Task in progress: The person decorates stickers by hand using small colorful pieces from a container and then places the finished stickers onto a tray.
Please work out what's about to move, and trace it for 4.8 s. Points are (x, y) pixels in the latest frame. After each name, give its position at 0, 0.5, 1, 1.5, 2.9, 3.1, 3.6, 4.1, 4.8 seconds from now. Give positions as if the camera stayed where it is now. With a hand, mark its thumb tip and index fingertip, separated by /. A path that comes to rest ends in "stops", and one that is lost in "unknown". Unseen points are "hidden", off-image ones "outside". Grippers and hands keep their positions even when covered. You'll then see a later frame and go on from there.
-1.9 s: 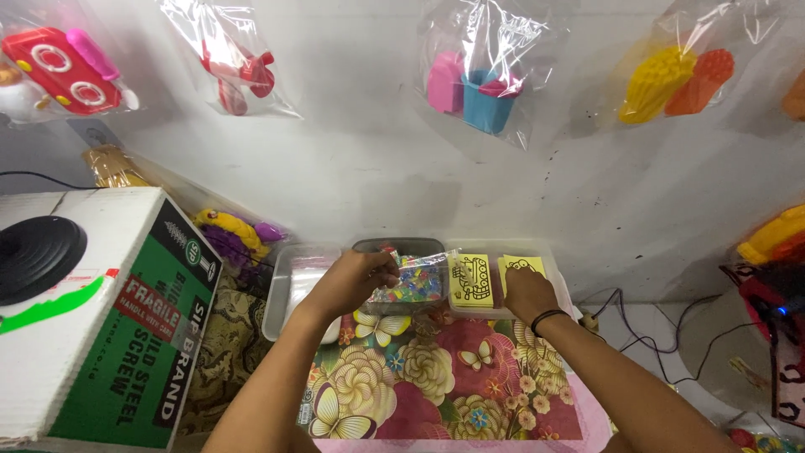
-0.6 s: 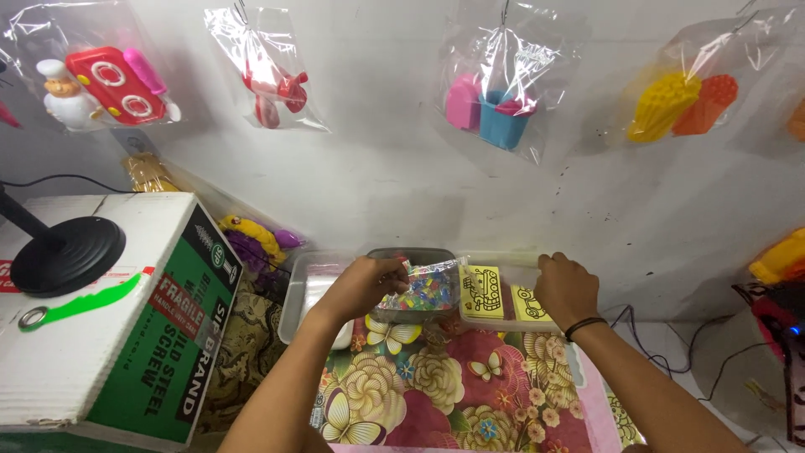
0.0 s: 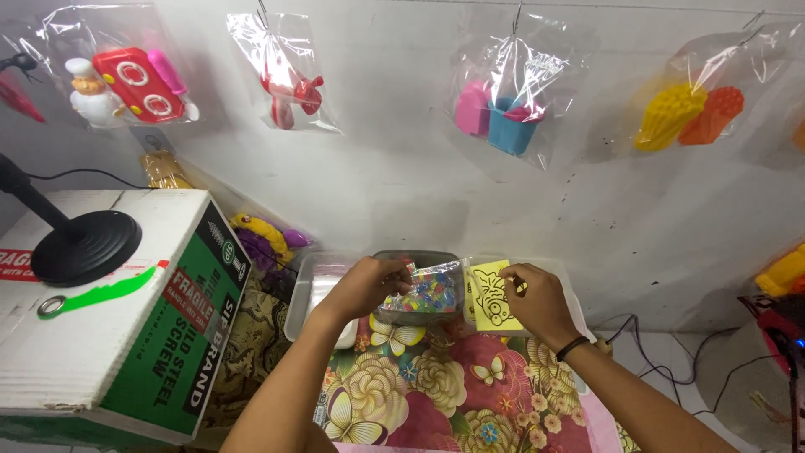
yellow fish picture card: (493, 296) (484, 287) (504, 258) (502, 265) (485, 270) (484, 272) (475, 279) (474, 281) (462, 290)
left hand: (407, 288)/(408, 288) (408, 288)/(408, 288) (408, 288)/(408, 288) (408, 287)/(408, 287) (406, 284)/(414, 274) (403, 282)/(412, 271) (404, 284)/(412, 276) (406, 287)/(413, 281) (414, 290)/(420, 282)
right hand: (512, 284)/(500, 275) (501, 287)/(493, 273) (521, 277)/(523, 262) (523, 279)/(523, 263) (506, 285)/(509, 272) (506, 285)/(507, 271) (499, 287)/(499, 276) (502, 285)/(500, 269) (495, 283)/(490, 268)

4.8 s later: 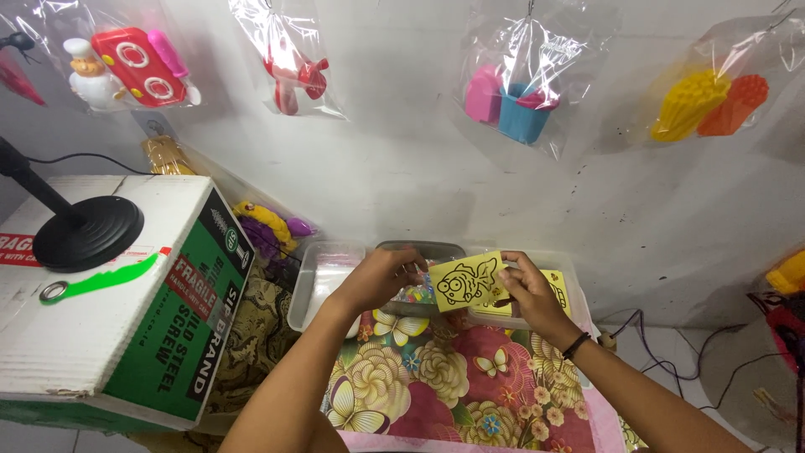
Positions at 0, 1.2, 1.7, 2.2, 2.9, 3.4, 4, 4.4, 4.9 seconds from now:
yellow fish picture card: (468, 281) (456, 285) (457, 284) (450, 289) (447, 293) (443, 297) (444, 300) (438, 302) (437, 304)
small clear plastic bag: (440, 274) (454, 279) (457, 279) (455, 282) (454, 286) (453, 288) (452, 291) stops
left hand: (420, 280)/(426, 272) (418, 281)/(421, 275) (424, 281)/(424, 276) (425, 285)/(426, 277) (429, 288)/(428, 280) stops
right hand: (502, 275)/(497, 260) (491, 283)/(487, 273) (498, 279)/(493, 267) (495, 283)/(486, 269) (490, 285)/(480, 273) (485, 291)/(477, 274) (480, 296)/(474, 270) (481, 298)/(472, 279) (481, 294)/(469, 278)

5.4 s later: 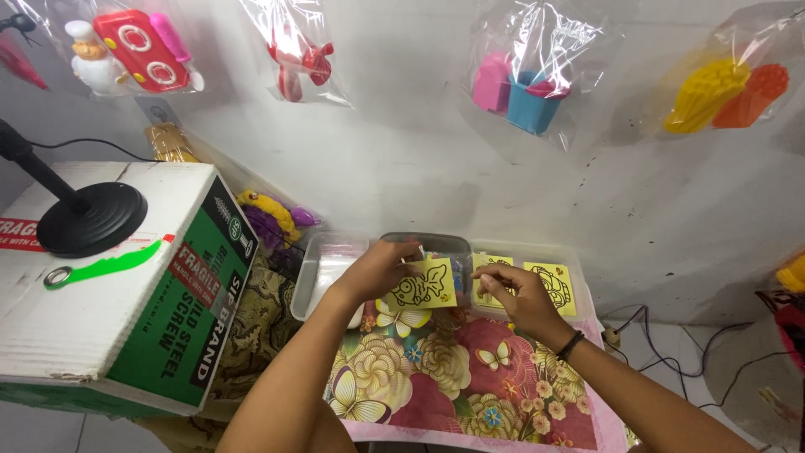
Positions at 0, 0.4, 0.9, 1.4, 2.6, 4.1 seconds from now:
right hand: (489, 279)/(474, 275) (482, 294)/(476, 279) (460, 351)/(461, 331) (451, 354)/(454, 335) (457, 339)/(456, 336) (457, 331)/(463, 326)

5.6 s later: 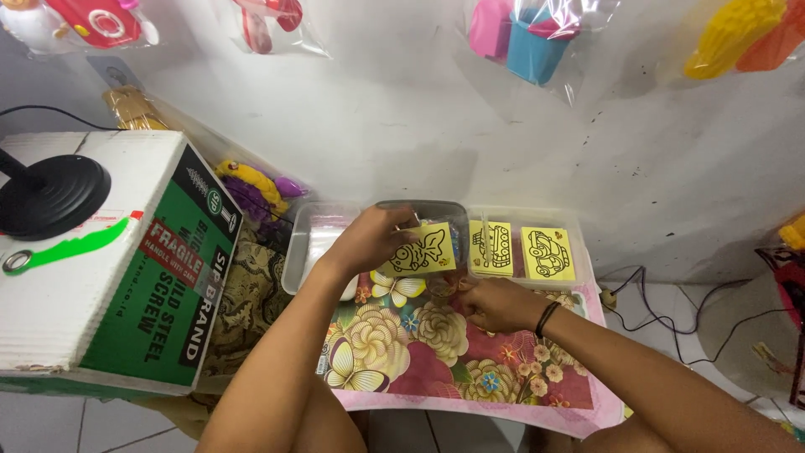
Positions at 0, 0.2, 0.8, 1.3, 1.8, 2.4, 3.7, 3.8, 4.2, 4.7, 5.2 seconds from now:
right hand: (473, 321)/(476, 320) (471, 321)/(475, 320) (477, 313)/(480, 312) (472, 316)/(475, 314) (469, 317)/(474, 314) (480, 322)/(480, 320) (481, 318)/(480, 319) (481, 319)/(481, 320) (478, 321)/(479, 319) (479, 325)/(487, 326) (473, 288)/(485, 289)

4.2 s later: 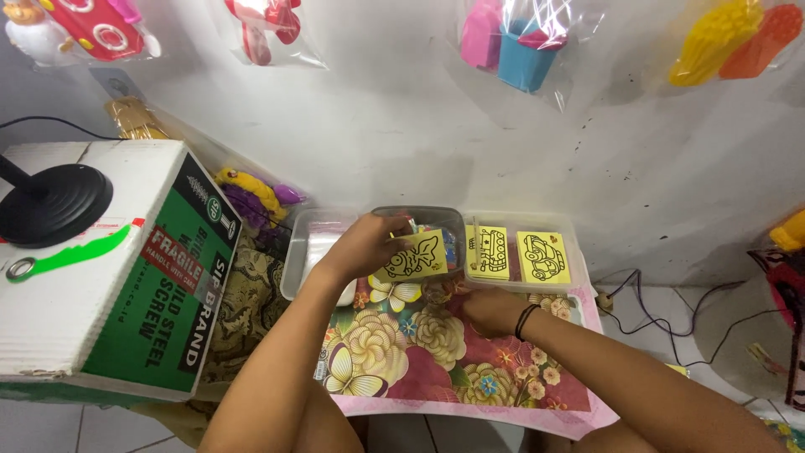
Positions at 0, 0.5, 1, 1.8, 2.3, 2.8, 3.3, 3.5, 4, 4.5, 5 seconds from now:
yellow fish picture card: (414, 257) (412, 260) (408, 260) (408, 280) (417, 294) (423, 305) (416, 309) (414, 306) (412, 305) (417, 303) (418, 302)
small clear plastic bag: (431, 252) (429, 256) (430, 257) (441, 266) (449, 279) (454, 286) (446, 279) (444, 279) (442, 281) (447, 281) (449, 283)
left hand: (407, 248)/(407, 242) (407, 250)/(406, 244) (404, 253)/(405, 244) (405, 267)/(403, 259) (412, 280)/(411, 272) (420, 295)/(420, 285) (411, 300)/(413, 295) (407, 298)/(411, 292) (406, 298)/(407, 291) (410, 294)/(412, 288) (414, 294)/(411, 289)
right hand: (474, 323)/(475, 322) (475, 326)/(483, 328) (469, 290)/(481, 291) (466, 264)/(463, 260) (454, 289)/(449, 283) (455, 298)/(448, 292) (464, 283)/(461, 280) (465, 284)/(464, 278) (463, 289)/(467, 288) (455, 290)/(457, 285) (451, 294)/(453, 290)

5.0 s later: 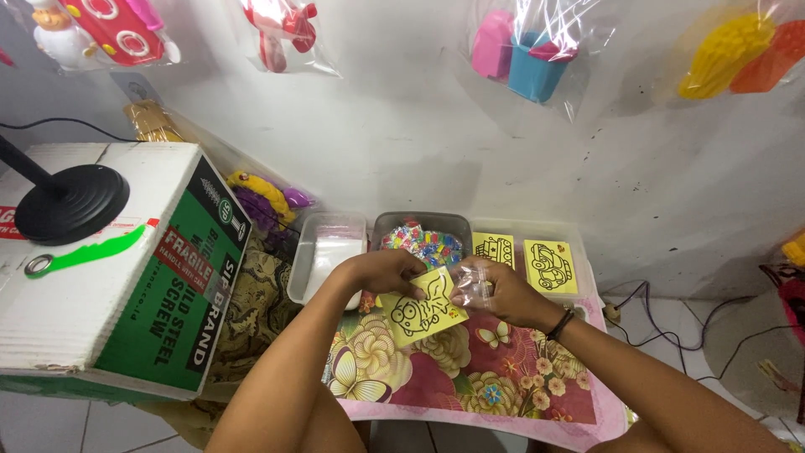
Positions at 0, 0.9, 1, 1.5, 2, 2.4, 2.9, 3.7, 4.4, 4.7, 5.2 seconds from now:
yellow fish picture card: (424, 307) (420, 301) (420, 300) (415, 274) (416, 265) (415, 266) (414, 269) stops
small clear plastic bag: (455, 289) (446, 285) (446, 282) (438, 254) (440, 247) (439, 247) (436, 251) stops
small yellow piece: hidden hidden hidden hidden hidden hidden hidden (465, 289) (473, 337) stops
left hand: (420, 299)/(417, 294) (414, 290)/(414, 285) (415, 288)/(414, 284) (408, 269)/(406, 261) (405, 260)/(411, 247) (404, 260)/(409, 249) (402, 261)/(409, 249) (403, 265)/(408, 252) stops
right hand: (456, 300)/(459, 297) (474, 264)/(445, 292) (477, 261)/(445, 291) (483, 258)/(478, 265) (481, 293)/(457, 261) (472, 296)/(453, 260) (469, 285)/(450, 256) (480, 282)/(472, 276) (481, 324)/(477, 319) (477, 330)/(475, 329) (479, 329)/(477, 329)

